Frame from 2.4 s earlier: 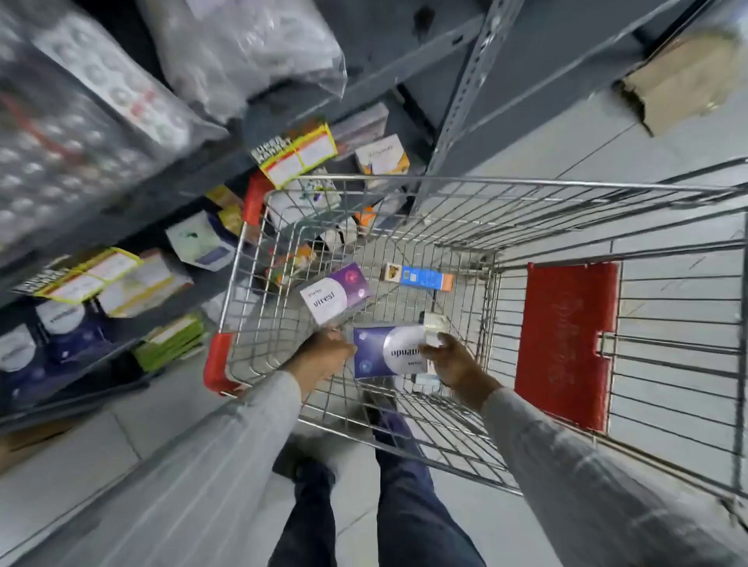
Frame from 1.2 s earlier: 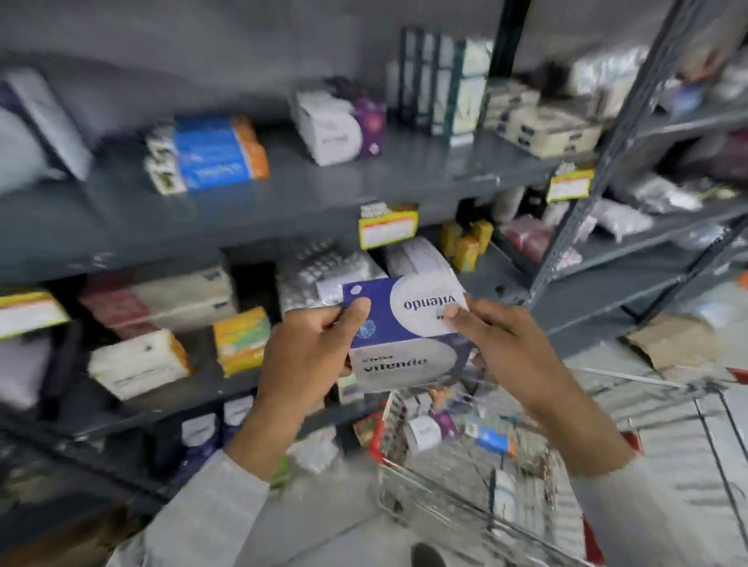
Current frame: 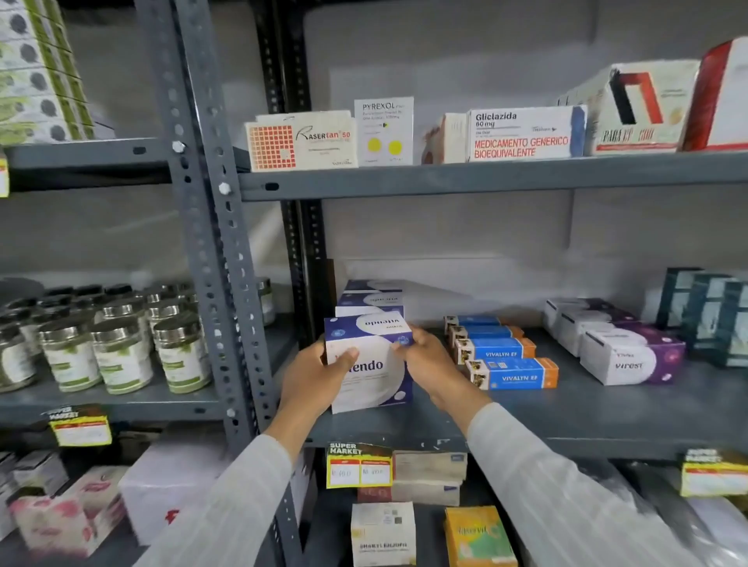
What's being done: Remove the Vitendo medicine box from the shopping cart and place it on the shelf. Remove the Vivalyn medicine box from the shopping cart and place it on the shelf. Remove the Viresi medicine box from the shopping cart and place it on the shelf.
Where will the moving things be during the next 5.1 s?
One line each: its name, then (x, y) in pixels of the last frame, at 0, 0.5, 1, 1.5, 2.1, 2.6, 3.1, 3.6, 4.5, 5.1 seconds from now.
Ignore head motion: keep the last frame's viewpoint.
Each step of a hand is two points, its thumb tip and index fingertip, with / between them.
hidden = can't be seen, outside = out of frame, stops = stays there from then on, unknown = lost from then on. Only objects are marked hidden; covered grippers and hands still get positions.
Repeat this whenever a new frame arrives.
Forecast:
blue and orange Vivalyn box: outside outside outside outside outside outside outside (532, 400) (526, 404) (526, 404)
left hand: (354, 350)/(349, 349) (378, 392)/(376, 364) outside outside outside outside (609, 480)/(599, 446) (490, 450)/(460, 414) outside outside
right hand: (394, 342)/(391, 332) (495, 421)/(485, 391) outside outside outside outside outside (566, 412)/(549, 381) outside outside

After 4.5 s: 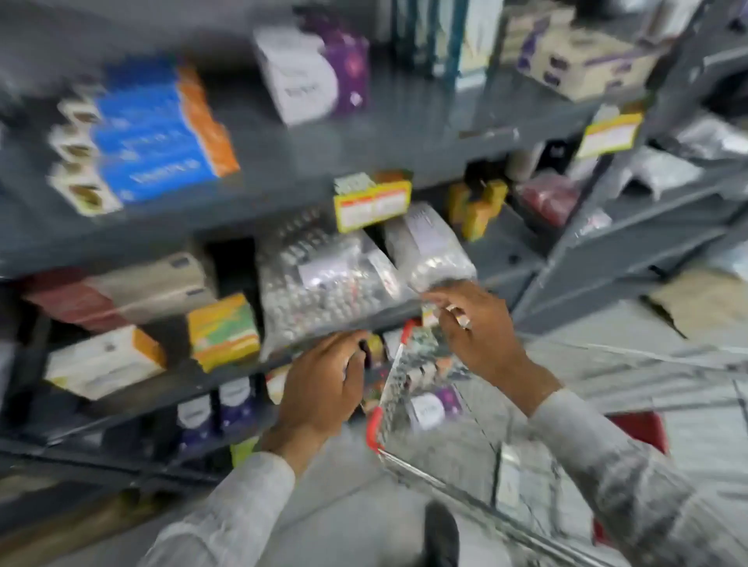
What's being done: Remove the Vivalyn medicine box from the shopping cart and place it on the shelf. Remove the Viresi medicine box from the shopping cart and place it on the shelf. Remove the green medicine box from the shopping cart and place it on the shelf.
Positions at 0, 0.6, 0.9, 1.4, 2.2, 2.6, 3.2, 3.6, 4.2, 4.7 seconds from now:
purple and white Viresi box: (434, 408) (434, 408) (432, 410) (470, 368) (362, 104) (348, 104) stops
teal green and white medicine box: (507, 477) (507, 477) (507, 477) (507, 477) (507, 477) (507, 477) (507, 477) (509, 474) (503, 416) (585, 108)
left hand: (359, 355)/(365, 334) (425, 440)/(417, 434) (421, 437)/(413, 425) (418, 393)/(421, 375) (304, 185)/(295, 157) (301, 192)/(302, 150) (446, 453)/(447, 455) (448, 452)/(443, 452) (452, 420)/(456, 403) (478, 148)/(484, 109)
right hand: (445, 312)/(427, 298) (476, 429)/(462, 395) (455, 419)/(437, 386) (486, 397)/(478, 346) (389, 110)/(373, 26) (439, 128)/(440, 34) (527, 442)/(526, 428) (501, 482)/(518, 482) (494, 428)/(507, 416) (556, 133)/(598, 113)

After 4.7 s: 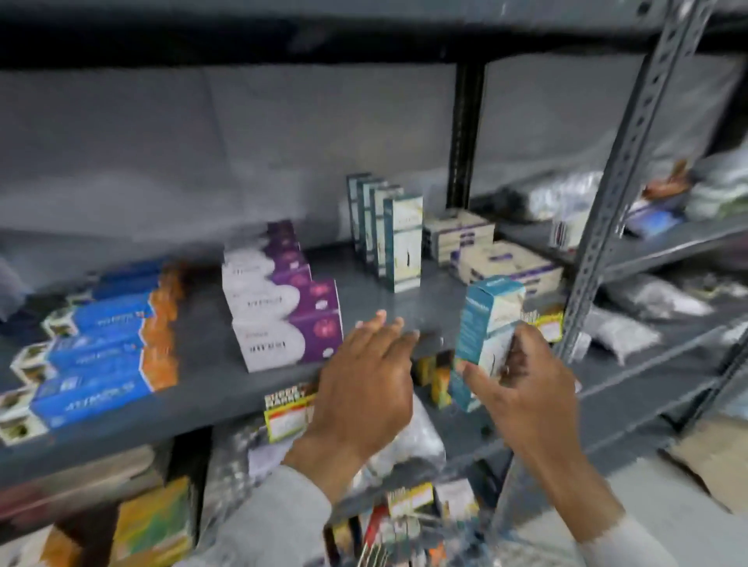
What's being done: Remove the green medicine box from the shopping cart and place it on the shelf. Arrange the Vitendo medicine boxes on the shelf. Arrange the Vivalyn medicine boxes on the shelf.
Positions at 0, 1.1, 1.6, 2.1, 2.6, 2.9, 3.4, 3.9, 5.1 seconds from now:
blue and orange Vivalyn box: (89, 395) (89, 395) (89, 395) (89, 395) (89, 395) (89, 395) (85, 394) (61, 400) (63, 399)
teal green and white medicine box: (486, 341) (424, 266) stops
left hand: (399, 369)/(404, 333) (160, 406)/(170, 373) outside outside outside outside outside outside (238, 400)/(222, 365)
right hand: (460, 367)/(493, 353) (270, 355)/(275, 340) outside outside outside outside (117, 395)/(108, 355) (83, 404)/(89, 357) (292, 344)/(311, 277)

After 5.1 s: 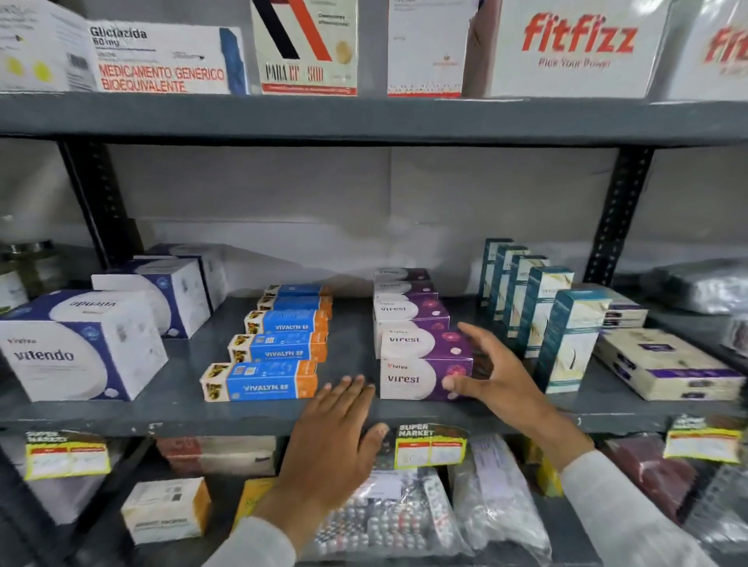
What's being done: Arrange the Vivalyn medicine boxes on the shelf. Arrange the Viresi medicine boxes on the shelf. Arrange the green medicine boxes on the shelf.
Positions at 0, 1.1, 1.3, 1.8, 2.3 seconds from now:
left hand: (381, 423)/(367, 387) (401, 405)/(392, 368) (544, 416)/(536, 373) (556, 429)/(531, 376) (556, 430)/(531, 377)
right hand: (441, 386)/(456, 328) (545, 369)/(548, 337) (608, 365)/(626, 347) (556, 368)/(592, 346) (556, 372)/(601, 343)

